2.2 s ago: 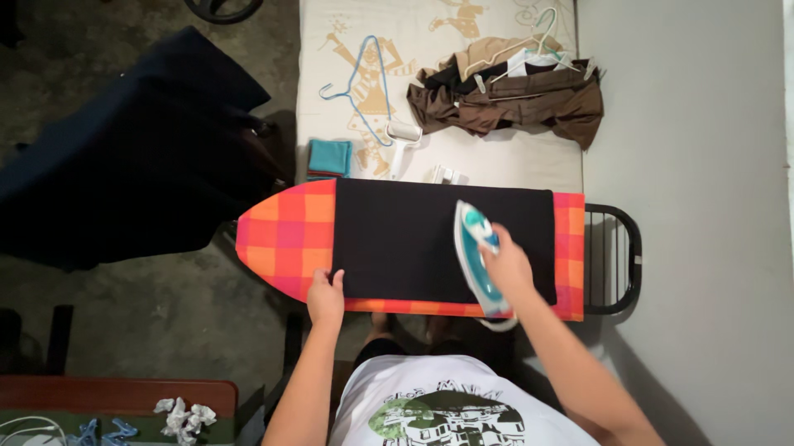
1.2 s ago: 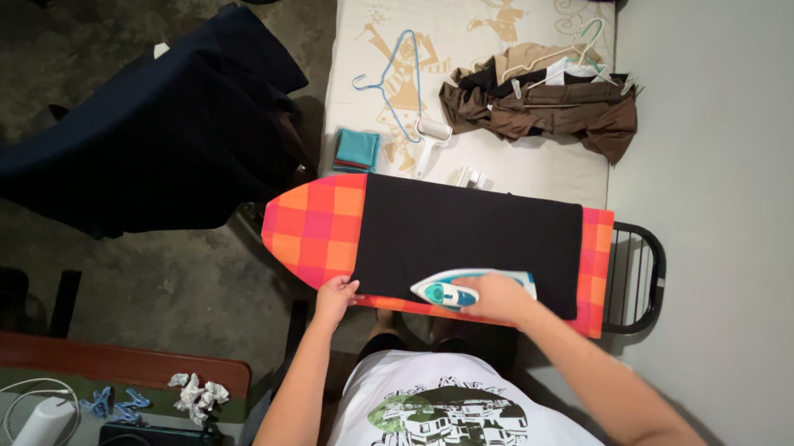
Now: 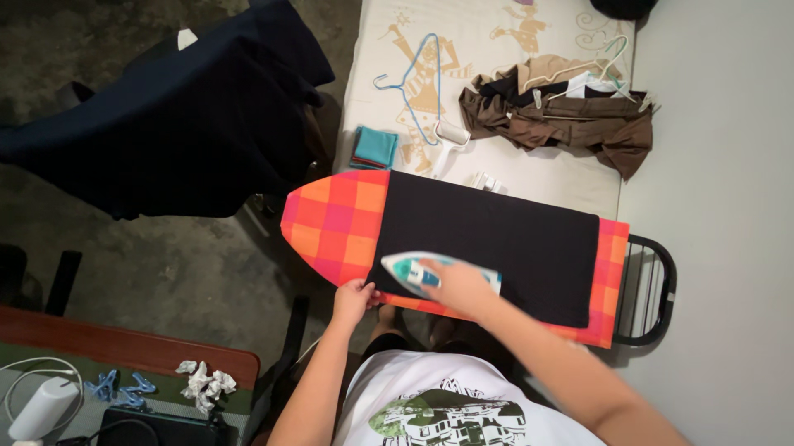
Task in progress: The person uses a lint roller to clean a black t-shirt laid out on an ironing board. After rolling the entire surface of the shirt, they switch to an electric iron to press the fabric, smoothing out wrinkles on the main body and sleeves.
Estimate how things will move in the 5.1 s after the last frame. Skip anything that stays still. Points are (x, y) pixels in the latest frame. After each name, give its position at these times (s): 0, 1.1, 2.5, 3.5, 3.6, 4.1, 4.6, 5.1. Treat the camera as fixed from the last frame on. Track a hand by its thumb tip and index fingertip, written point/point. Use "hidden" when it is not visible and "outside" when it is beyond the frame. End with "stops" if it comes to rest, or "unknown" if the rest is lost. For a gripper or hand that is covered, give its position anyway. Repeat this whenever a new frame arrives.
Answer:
teal and white electric iron: (442, 278) (413, 270) (463, 235) (519, 290) (538, 273) (616, 279) (624, 285) (591, 272)
left hand: (372, 284)/(375, 287) (368, 284)/(370, 286) (367, 283)/(370, 285) (386, 249)/(376, 244) (406, 252)/(401, 246) (546, 266)/(582, 227) (551, 274)/(584, 223) (534, 276)/(550, 221)
right hand: (425, 287)/(422, 258) (409, 275)/(408, 250) (460, 228)/(462, 206) (510, 283)/(516, 263) (539, 266)/(540, 255) (566, 252)/(572, 230) (563, 255)/(571, 232) (542, 255)/(552, 227)

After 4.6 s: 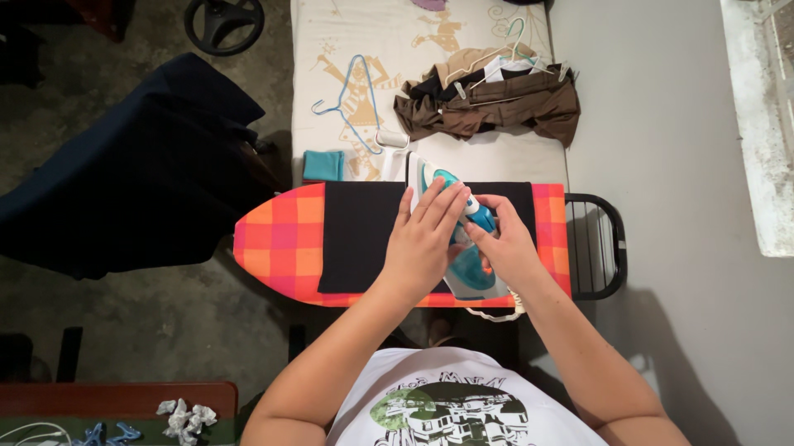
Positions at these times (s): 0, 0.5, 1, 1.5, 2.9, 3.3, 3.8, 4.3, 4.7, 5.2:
teal and white electric iron: (460, 232) (444, 229) (445, 204) (449, 215) (631, 230) (624, 228) stops
black t-shirt: (427, 238) (427, 238) (427, 238) (427, 238) (427, 238) (427, 238) (442, 210) (432, 250) (431, 252) (425, 250)
left hand: (458, 246)/(464, 191) (448, 252)/(441, 197) (337, 272)/(318, 266) (333, 271)/(324, 274) (441, 254)/(433, 225) (396, 238)/(377, 212) (328, 204)/(320, 207) (333, 301)/(317, 295) (333, 239)/(323, 242) (392, 261)/(390, 241)
right hand: (468, 226)/(474, 204) (454, 231)/(461, 204) (452, 204)/(453, 179) (458, 225)/(449, 201) (599, 252)/(621, 246) (568, 265)/(580, 261) (548, 194)/(552, 195) (538, 301)/(547, 297) (525, 240)/(538, 242) (578, 257)/(586, 261)

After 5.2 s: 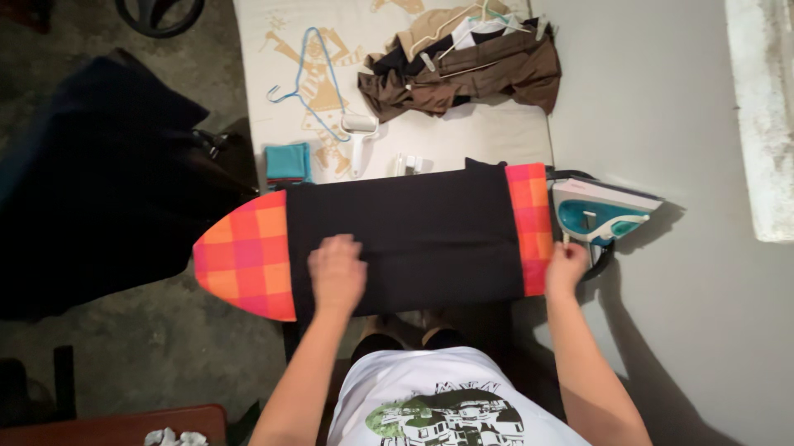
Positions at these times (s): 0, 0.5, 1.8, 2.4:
teal and white electric iron: (600, 212) (607, 197) (375, 234) (425, 242)
left hand: (359, 267)/(354, 247) (482, 297)/(490, 266) (346, 242)/(335, 217) (356, 233)/(347, 210)
right hand: (555, 239)/(564, 241) (586, 218)/(600, 209) (389, 229)/(384, 203) (439, 237)/(439, 211)

